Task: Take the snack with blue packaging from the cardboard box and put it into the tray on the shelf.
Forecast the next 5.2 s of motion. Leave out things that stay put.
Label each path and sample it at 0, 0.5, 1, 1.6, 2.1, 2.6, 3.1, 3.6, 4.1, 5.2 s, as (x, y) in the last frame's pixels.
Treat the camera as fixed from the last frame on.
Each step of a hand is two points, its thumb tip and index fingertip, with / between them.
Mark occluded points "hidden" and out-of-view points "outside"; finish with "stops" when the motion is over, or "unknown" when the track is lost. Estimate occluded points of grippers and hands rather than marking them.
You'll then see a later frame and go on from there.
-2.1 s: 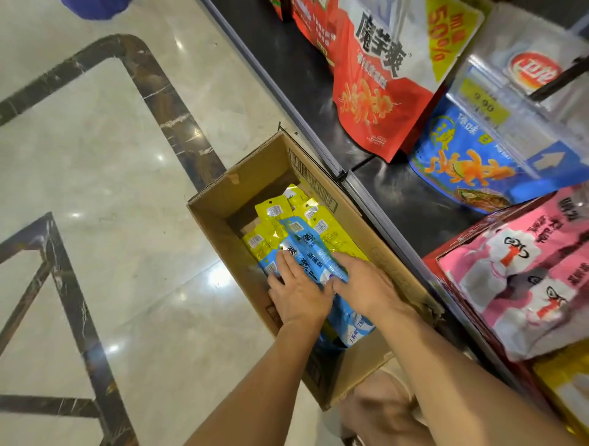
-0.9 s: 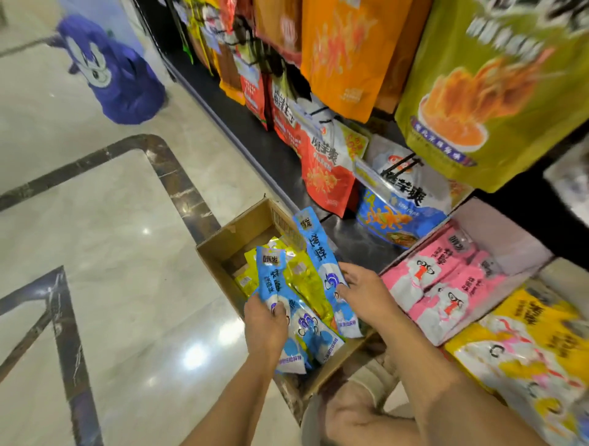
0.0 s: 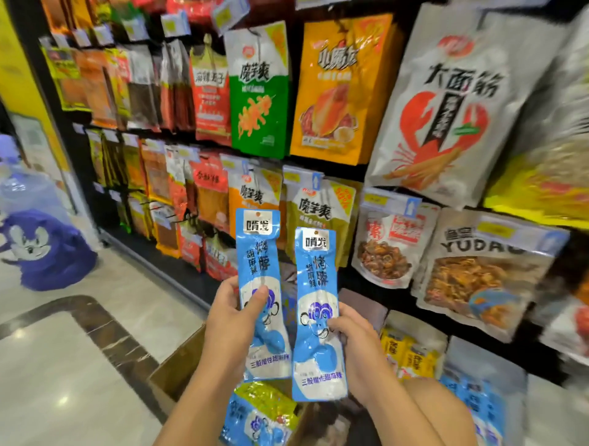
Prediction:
blue snack packet: (263, 294) (406, 285) (477, 355) (472, 399) (491, 405) (504, 425) (501, 409) stops
blue snack packet: (318, 313) (471, 313) (541, 398) outside outside outside outside (477, 409) (453, 409) (476, 391)
left hand: (264, 287)/(257, 281) (400, 277)/(390, 266) (465, 353)/(454, 340) (464, 404)/(453, 401) (486, 408)/(468, 400) (497, 433)/(489, 430) (474, 411)/(463, 395) (444, 398)/(441, 377) (440, 400)/(440, 381) (425, 390)/(414, 360)
right hand: (326, 326)/(315, 311) (475, 313)/(464, 302) (541, 408)/(537, 393) outside outside outside outside (473, 406)/(479, 409) (456, 408)/(470, 414) (457, 409)/(475, 386)

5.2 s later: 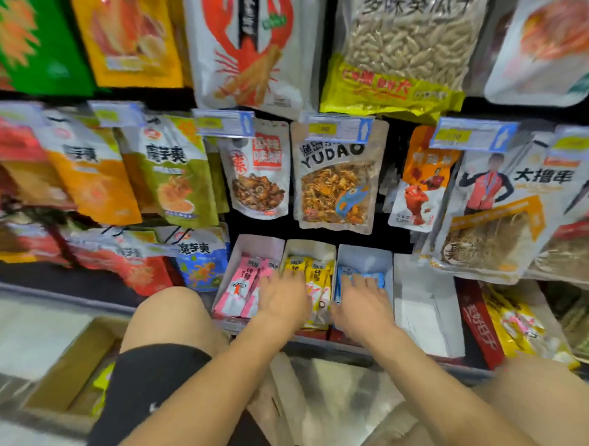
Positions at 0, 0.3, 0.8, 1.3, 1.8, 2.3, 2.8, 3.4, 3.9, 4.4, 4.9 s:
blue snack packet: hidden hidden hidden (152, 413) (152, 413) (134, 403) (141, 395) (110, 369) (70, 339) (141, 252) (294, 249)
blue snack packet: hidden hidden (172, 396) (172, 396) (172, 396) (166, 398) (175, 382) (151, 340) (127, 295) (223, 240) (344, 240)
left hand: (307, 295)/(296, 275) (237, 268)/(221, 246) (42, 307)/(19, 290) (87, 373)/(71, 369) (150, 387)/(115, 389) (161, 395)/(132, 401) (151, 395)/(136, 398) (92, 367)/(91, 362) (42, 315)/(38, 314) (139, 225)/(137, 214) (292, 218)/(287, 210)
right hand: (332, 300)/(345, 277) (265, 272)/(280, 242) (94, 288)/(111, 253) (106, 359)/(117, 332) (154, 386)/(154, 361) (166, 393)/(167, 369) (170, 374)/(173, 371) (140, 337)/(139, 334) (108, 287)/(111, 285) (212, 225)/(210, 219) (342, 228)/(341, 223)

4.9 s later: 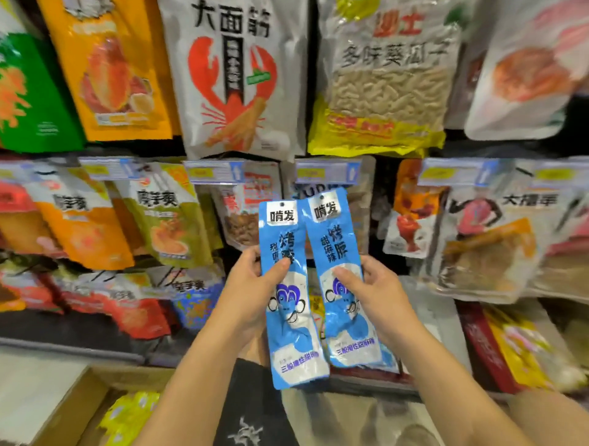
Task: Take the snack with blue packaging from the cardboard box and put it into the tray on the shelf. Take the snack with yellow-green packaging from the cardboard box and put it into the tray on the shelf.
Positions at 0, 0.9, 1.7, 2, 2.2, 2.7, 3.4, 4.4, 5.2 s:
blue snack packet: (290, 294) (348, 341) (376, 335) (377, 334) (377, 333) (378, 328) (378, 322) (378, 322) hidden
blue snack packet: (341, 279) (402, 347) (430, 352) (428, 347) (422, 342) (381, 325) (350, 326) (351, 307) hidden
left hand: (286, 262)/(280, 252) (350, 326)/(349, 321) (380, 322)/(369, 319) (380, 318)/(366, 314) (376, 322)/(365, 318) (334, 320)/(329, 306) (334, 324)/(329, 309) (314, 324)/(307, 297) (41, 341)/(22, 309)
right hand: (336, 269)/(336, 263) (398, 336)/(399, 338) (427, 336)/(428, 338) (425, 332)/(426, 334) (419, 326)/(421, 330) (380, 319)/(382, 321) (352, 321)/(360, 320) (329, 325)/(339, 303) (101, 310)/(115, 265)

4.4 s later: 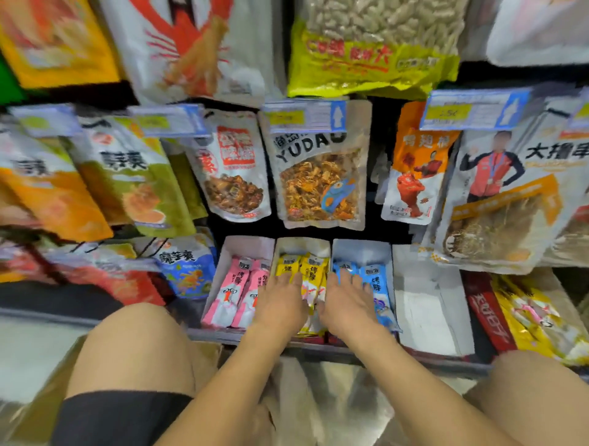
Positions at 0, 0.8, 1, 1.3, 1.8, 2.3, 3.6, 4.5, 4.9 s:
yellow-green snack packet: hidden hidden hidden hidden hidden (112, 421) (21, 402) outside (172, 244)
yellow-green snack packet: hidden hidden hidden hidden (153, 375) (153, 375) (94, 360) (132, 256) (308, 223)
left hand: (304, 296)/(298, 268) outside outside (3, 390)/outside (111, 387)/(85, 390) (153, 386)/(119, 393) (35, 388)/(27, 387) outside (203, 228)/(204, 215)
right hand: (320, 298)/(332, 274) (45, 283)/(61, 232) (10, 308)/(22, 259) (49, 349)/(59, 313) (139, 380)/(147, 354) (161, 390)/(172, 359) (91, 355)/(93, 346) (106, 225)/(98, 217) (295, 189)/(284, 183)

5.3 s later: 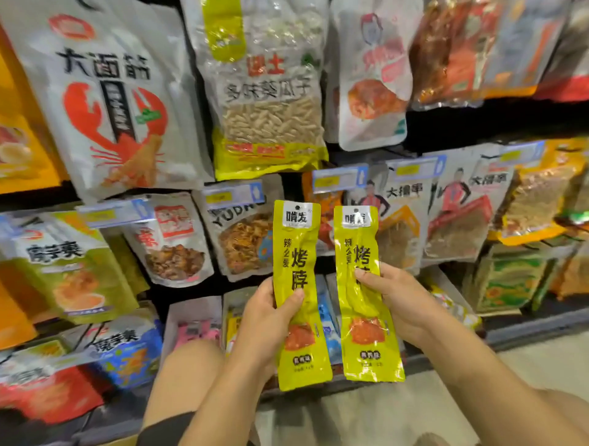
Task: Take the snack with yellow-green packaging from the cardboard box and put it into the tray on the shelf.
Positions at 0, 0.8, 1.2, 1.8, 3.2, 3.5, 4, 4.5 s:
yellow-green snack packet: (299, 294) (357, 321) (368, 321) (379, 319) (370, 304) stops
yellow-green snack packet: (365, 292) (407, 330) (406, 324) (421, 324) (358, 322) (350, 324) (347, 313) (347, 313)
left hand: (301, 293)/(300, 283) (357, 326)/(359, 325) (372, 324)/(367, 324) (378, 324)/(369, 330) (339, 321)/(331, 309) (339, 321)/(331, 309) (340, 316)/(330, 311) (315, 317)/(300, 294)
right hand: (354, 273)/(344, 268) (398, 323)/(392, 320) (399, 321)/(395, 319) (418, 324)/(413, 323) (346, 320)/(355, 318) (346, 332)/(354, 325) (352, 330)/(360, 318) (333, 324)/(343, 305)

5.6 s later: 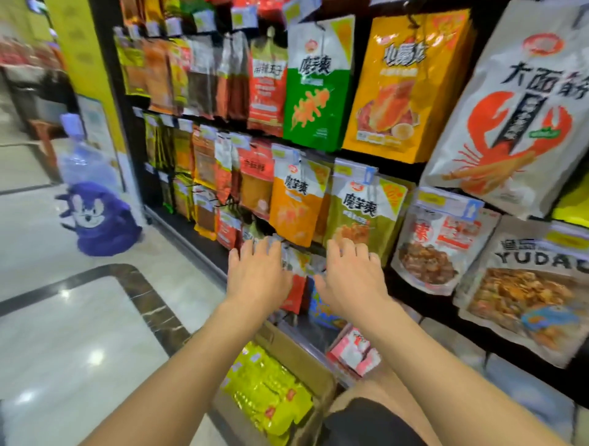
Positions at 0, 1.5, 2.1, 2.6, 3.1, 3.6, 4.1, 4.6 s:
yellow-green snack packet: hidden (235, 382) (238, 385) (243, 372) (237, 328) (310, 265) (500, 296) outside
yellow-green snack packet: hidden (276, 368) (281, 374) (274, 354) (281, 309) (388, 258) outside outside
left hand: (290, 266)/(276, 242) (261, 381)/(228, 380) (253, 392)/(232, 382) (246, 360)/(235, 350) (239, 310)/(233, 302) (316, 252)/(313, 242) (509, 281)/(509, 265) outside
right hand: (313, 270)/(333, 237) (270, 387)/(280, 368) (277, 393)/(279, 377) (275, 360)/(272, 357) (280, 312)/(276, 309) (386, 266)/(381, 256) outside outside

